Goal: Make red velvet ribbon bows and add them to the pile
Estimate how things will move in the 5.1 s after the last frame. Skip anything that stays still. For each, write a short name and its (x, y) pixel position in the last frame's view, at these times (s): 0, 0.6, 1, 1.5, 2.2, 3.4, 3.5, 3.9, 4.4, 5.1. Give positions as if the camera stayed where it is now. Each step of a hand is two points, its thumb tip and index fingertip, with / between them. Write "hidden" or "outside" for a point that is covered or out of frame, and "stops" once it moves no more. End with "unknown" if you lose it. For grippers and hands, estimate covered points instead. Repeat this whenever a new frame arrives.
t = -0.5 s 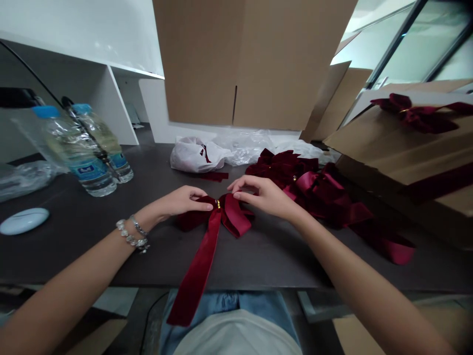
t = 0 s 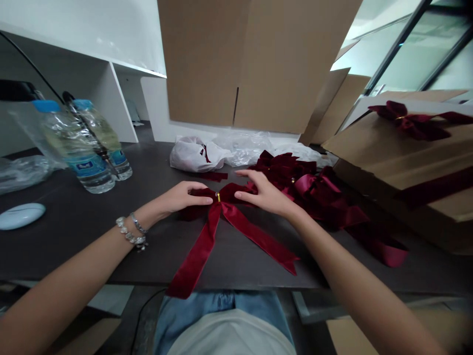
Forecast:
red velvet bow with gold tie: (219, 198) (221, 184) (219, 180) (240, 166) (227, 165) (179, 101) (177, 110) (168, 153) stops
red velvet bow with gold tie: hidden hidden hidden hidden hidden hidden hidden (293, 169) (303, 143) (225, 177)
left hand: (217, 202)/(214, 199) (205, 182)/(205, 179) (195, 171)/(201, 169) (188, 163)/(210, 166) (231, 215)/(237, 203) (163, 96)/(193, 107) (180, 100)/(194, 125) (241, 203)/(243, 205) (246, 202)/(249, 208) (224, 180)/(228, 183)
right hand: (235, 191)/(235, 179) (248, 174)/(245, 175) (250, 176)/(238, 177) (256, 168)/(251, 167) (250, 170)/(240, 168) (264, 161)/(254, 165) (261, 163)/(253, 166) (280, 178)/(277, 171) (313, 146)/(309, 148) (251, 175)/(255, 189)

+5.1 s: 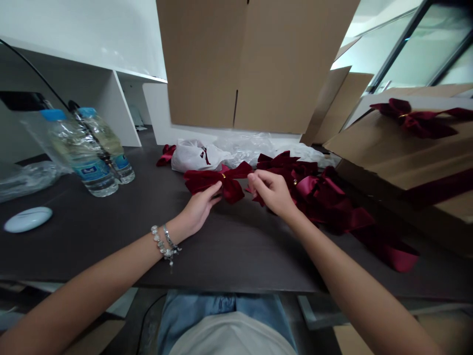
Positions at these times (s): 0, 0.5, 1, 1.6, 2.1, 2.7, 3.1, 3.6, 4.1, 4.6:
red velvet bow with gold tie: (223, 177) (233, 186) (235, 199) (228, 188) (232, 188) (241, 181) (236, 183) (226, 179) stops
left hand: (223, 181)/(226, 183) (229, 190)/(227, 191) (196, 160)/(220, 185) (198, 172)/(202, 182) (202, 170)/(200, 183) (217, 181)/(214, 171) (209, 186)/(202, 158) (201, 182)/(198, 167) stops
right hand: (248, 175)/(253, 189) (243, 176)/(244, 175) (242, 182)/(244, 182) (250, 172)/(254, 178) (254, 165)/(259, 179) (265, 159)/(266, 174) (263, 158)/(266, 176) (257, 180)/(258, 171) (260, 168)/(264, 176) (258, 170)/(255, 168)

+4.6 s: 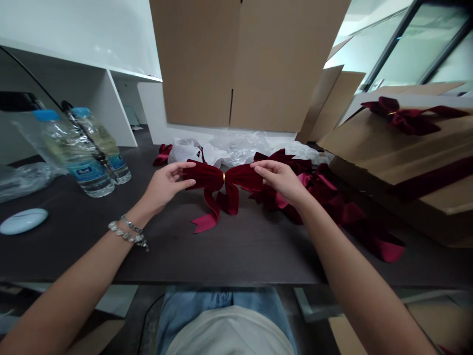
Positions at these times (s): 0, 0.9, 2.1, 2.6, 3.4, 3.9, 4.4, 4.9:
red velvet bow with gold tie: (224, 177) (225, 175) (223, 174) (223, 175) (220, 230) (223, 220) (221, 212) (220, 211)
left hand: (197, 181)/(195, 165) (197, 181)/(196, 163) (195, 179)/(194, 163) (195, 178)/(192, 161) (194, 220)/(198, 214) (201, 220)/(201, 217) (196, 211)/(197, 216) (195, 215)/(188, 214)
right hand: (253, 169)/(250, 167) (255, 166)/(254, 164) (253, 176)/(253, 161) (253, 175)/(252, 162) (245, 218)/(240, 217) (245, 218)/(237, 219) (248, 206)/(244, 212) (246, 216)/(245, 212)

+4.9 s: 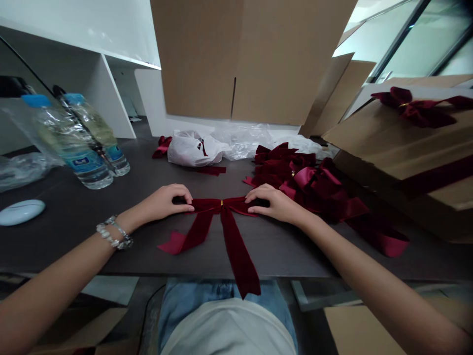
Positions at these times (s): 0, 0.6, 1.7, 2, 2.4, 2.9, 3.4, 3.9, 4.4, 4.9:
red velvet bow with gold tie: (222, 204) (221, 202) (221, 195) (221, 197) (227, 203) (221, 197) (223, 195) (220, 195) (213, 192) (211, 196)
left hand: (196, 208)/(188, 207) (193, 203)/(187, 206) (189, 193)/(184, 190) (188, 194)/(183, 194) (224, 204)/(225, 199) (220, 204)/(225, 192) (193, 219)/(190, 225) (181, 199)/(167, 202) (217, 199)/(213, 193) (220, 201)/(215, 195)
right hand: (248, 210)/(246, 205) (250, 205)/(251, 207) (251, 197)/(263, 191) (252, 196)/(263, 192) (229, 213)/(236, 209) (232, 199)/(235, 194) (222, 198)/(221, 197) (219, 195)/(215, 195) (214, 190)/(212, 192) (215, 166)/(213, 168)

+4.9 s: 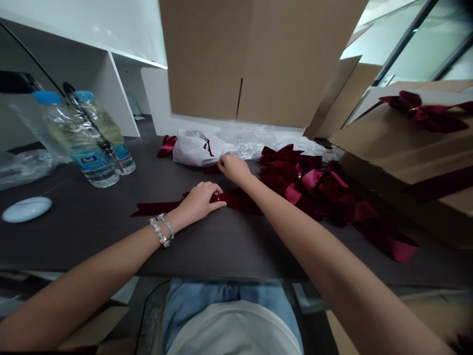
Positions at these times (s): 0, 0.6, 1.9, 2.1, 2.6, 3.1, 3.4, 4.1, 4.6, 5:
short red velvet ribbon strip: (214, 170) (226, 173) (217, 174) (217, 174) (220, 176) (224, 187) (221, 192) (219, 196) stops
left hand: (227, 203)/(222, 196) (222, 182)/(209, 167) (216, 176)/(216, 172) (216, 176)/(215, 171) (214, 173)/(217, 171) (217, 199)/(219, 196) (222, 205)/(222, 205) (222, 206)/(222, 209) (222, 210)/(217, 209) (220, 206)/(217, 208)
right hand: (221, 167)/(219, 169) (228, 166)/(222, 168) (221, 178)/(221, 178) (221, 178)/(221, 178) (227, 174)/(225, 175) (226, 179)/(226, 177) (221, 183)/(220, 183) (218, 189)/(217, 188) (220, 191)/(217, 192) (219, 195)/(226, 199)

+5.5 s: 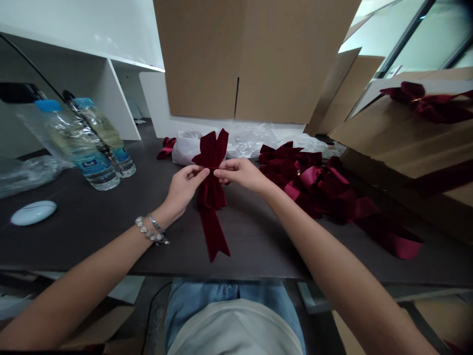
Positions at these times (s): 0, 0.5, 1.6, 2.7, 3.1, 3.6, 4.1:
short red velvet ribbon strip: (211, 173) (211, 175) (208, 173) (227, 178) hidden hidden hidden
left hand: (210, 169)/(207, 171) (212, 174)/(212, 171) (210, 174)/(207, 167) (212, 178)/(207, 170) (215, 182)/(212, 173) (212, 178)/(213, 178) (216, 184)/(219, 174)

